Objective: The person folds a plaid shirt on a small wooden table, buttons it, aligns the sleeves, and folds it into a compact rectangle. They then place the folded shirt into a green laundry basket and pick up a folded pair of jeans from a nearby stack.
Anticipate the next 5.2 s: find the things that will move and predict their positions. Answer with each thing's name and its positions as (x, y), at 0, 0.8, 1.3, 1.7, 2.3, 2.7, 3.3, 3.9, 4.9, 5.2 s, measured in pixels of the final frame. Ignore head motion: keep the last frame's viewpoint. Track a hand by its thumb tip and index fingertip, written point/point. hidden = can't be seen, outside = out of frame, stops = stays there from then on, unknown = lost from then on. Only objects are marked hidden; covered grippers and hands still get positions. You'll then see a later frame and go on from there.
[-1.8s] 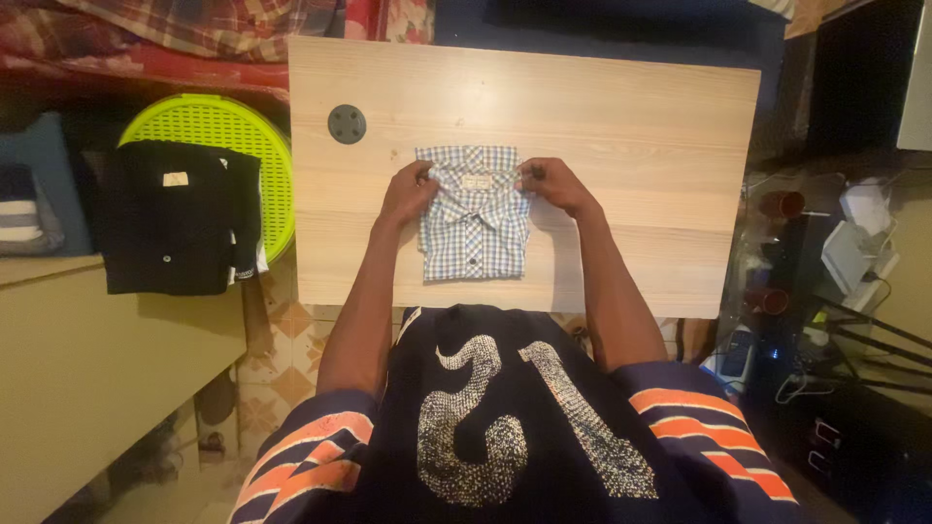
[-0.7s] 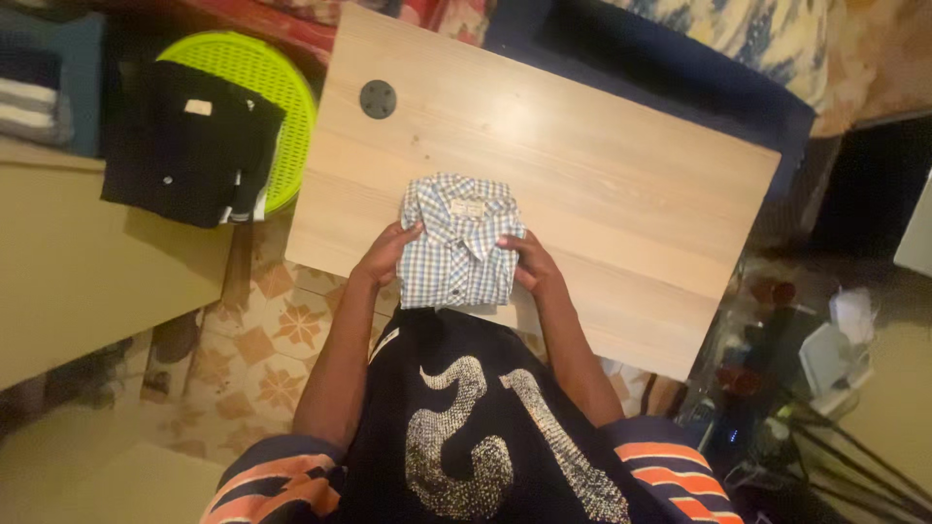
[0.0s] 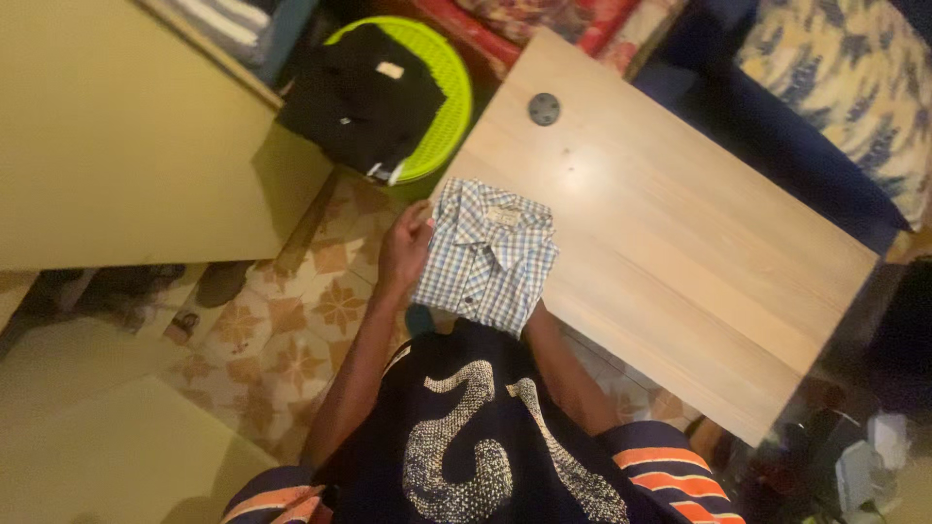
folded blue and white checked shirt: (485, 256) (443, 201) (376, 113) (362, 87) (338, 64) (350, 55) stops
red and navy plaid shirt: (524, 13) (524, 13) (524, 13) (524, 13) (524, 13) outside outside (634, 173) (552, 237) (547, 235)
left hand: (428, 231)/(424, 215) (439, 224)/(396, 187) (323, 149)/(323, 144) (310, 104)/(300, 80) (377, 107)/(373, 67) (374, 101)/(367, 65) outside (488, 188)/(520, 163) (536, 189)/(537, 185) (605, 158)/(610, 154)
right hand: (498, 262)/(485, 238) (472, 204)/(446, 185) (447, 97)/(413, 98) (419, 85)/(421, 100) (452, 18)/(459, 19) outside outside (807, 148)/(810, 127) (705, 345)/(712, 348) (657, 247)/(664, 245)

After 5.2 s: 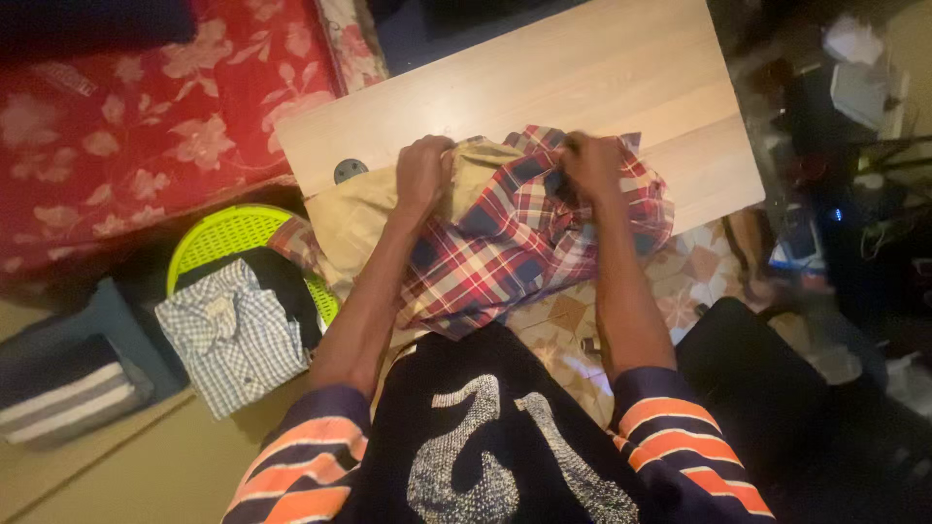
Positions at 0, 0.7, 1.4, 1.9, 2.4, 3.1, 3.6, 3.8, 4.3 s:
red and navy plaid shirt: (488, 226) (476, 241) (547, 183) (583, 203) (504, 152) (479, 179) (483, 176) (520, 182) (509, 175)
left hand: (451, 154)/(450, 147) (493, 181)/(502, 166) (418, 278)/(389, 239) (383, 262)/(331, 225) (448, 149)/(422, 97) (421, 285)/(406, 285) (444, 265)/(440, 257) (542, 306)/(543, 301) (574, 350)/(559, 338)
right hand: (565, 150)/(568, 140) (600, 190)/(647, 183) (745, 110)/(752, 90) outside unknown

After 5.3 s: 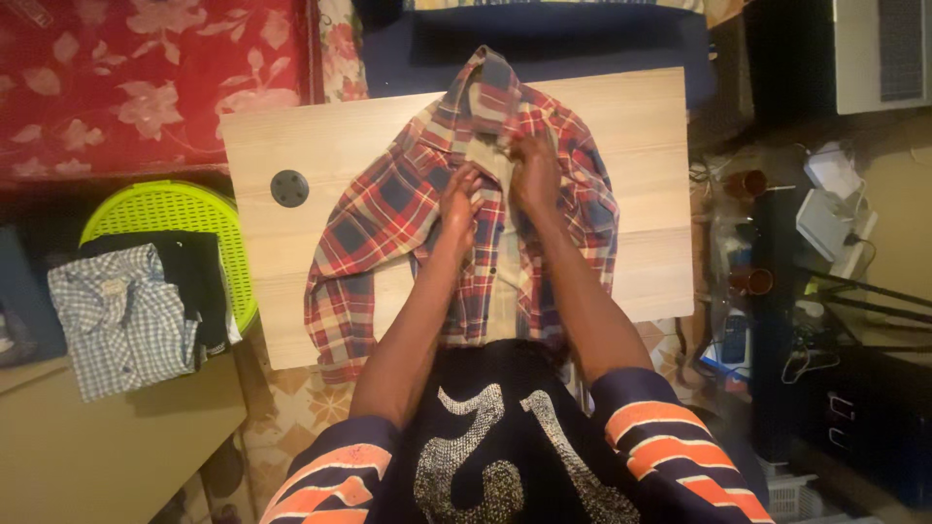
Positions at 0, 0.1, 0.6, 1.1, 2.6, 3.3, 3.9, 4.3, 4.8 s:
left hand: (470, 181)/(470, 167) (477, 178)/(478, 157) (492, 180)/(504, 163) (495, 187)/(491, 176) (498, 185)/(497, 187) (493, 186)/(496, 186) (493, 185)/(492, 185) stops
right hand: (516, 164)/(513, 148) (514, 167)/(520, 148) (539, 154)/(541, 158) (518, 190)/(524, 183) (505, 186)/(508, 186) (501, 183)/(502, 182) (500, 186)/(502, 188) (503, 189)/(504, 191) (506, 191)/(499, 189)

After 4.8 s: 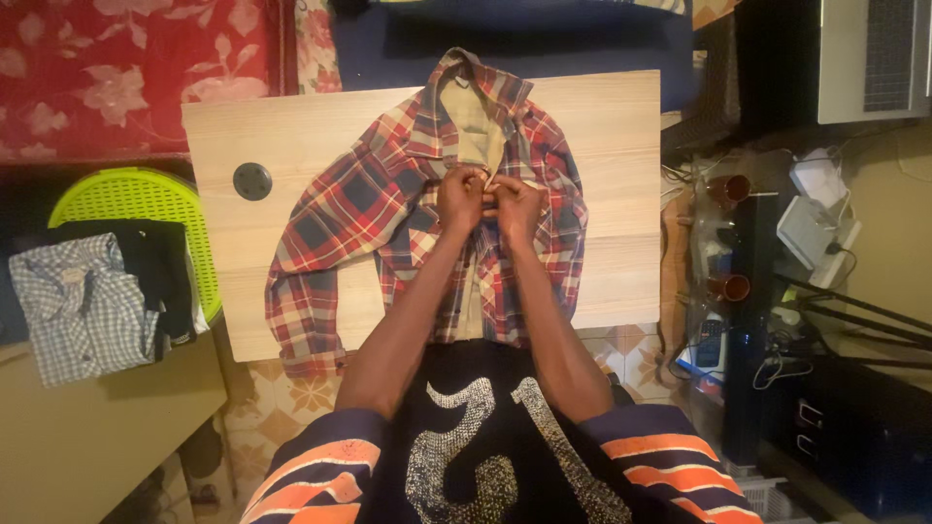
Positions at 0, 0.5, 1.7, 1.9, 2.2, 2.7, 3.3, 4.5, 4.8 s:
left hand: (480, 176)/(479, 173) (481, 176)/(477, 178) (477, 181)/(476, 178) (472, 189)/(480, 184) (481, 207)/(493, 193) (470, 208)/(466, 208) (481, 220)/(476, 218) stops
right hand: (496, 181)/(489, 179) (487, 178)/(491, 175) (492, 184)/(489, 186) (496, 189)/(495, 188) (492, 207)/(496, 209) (491, 222)/(494, 218) (490, 222)/(486, 223) (486, 216)/(487, 219) (486, 216)/(490, 216)

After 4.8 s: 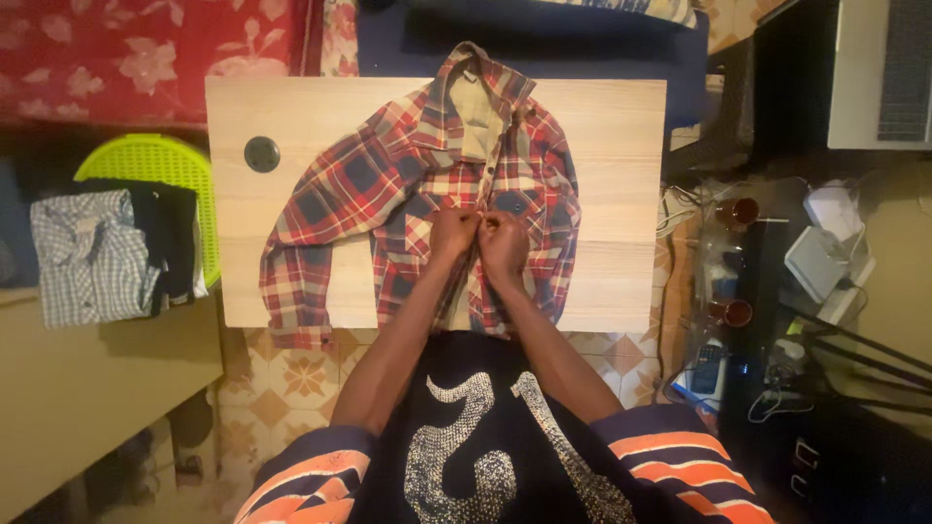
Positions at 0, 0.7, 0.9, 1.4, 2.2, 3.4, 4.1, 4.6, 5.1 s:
left hand: (479, 213)/(475, 214) (475, 222)/(471, 215) (473, 245)/(461, 233) (473, 248)/(468, 241) (473, 240)/(470, 236) (475, 231)/(473, 232) (478, 229)/(479, 231) (476, 230)/(477, 230) (470, 262)/(467, 251)
right hand: (483, 215)/(487, 216) (490, 215)/(489, 215) (491, 236)/(494, 235) (477, 256)/(486, 251) (490, 244)/(494, 243) (488, 242)/(493, 238) (488, 237)/(486, 240) (486, 238)/(490, 239) (491, 265)/(492, 265)

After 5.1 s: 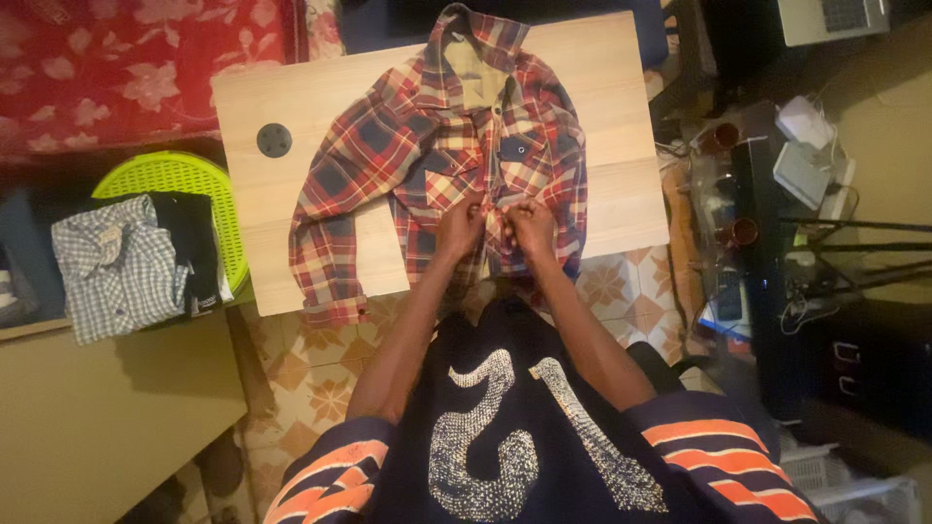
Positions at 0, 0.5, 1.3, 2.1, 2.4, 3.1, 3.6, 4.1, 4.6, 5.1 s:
red and navy plaid shirt: (469, 163) (477, 174) (466, 175) (469, 169) (471, 169) (477, 174) (478, 172) (469, 167) (463, 169) (458, 191)
left hand: (484, 208)/(479, 201) (486, 252)/(476, 249) (481, 245)/(478, 246) (494, 238)/(492, 243) (499, 234)/(498, 241) (504, 232)/(498, 237) (500, 228)/(496, 235) (495, 228)/(497, 234) (492, 275)/(482, 265) (458, 277)/(463, 271)
right hand: (505, 211)/(505, 211) (493, 247)/(511, 242) (525, 246)/(529, 240) (506, 235)/(505, 236) (508, 237)/(508, 235) (513, 232)/(511, 233) (511, 235)/(516, 235) (513, 238)/(512, 241) (517, 239)/(515, 243) (529, 282)/(536, 275)

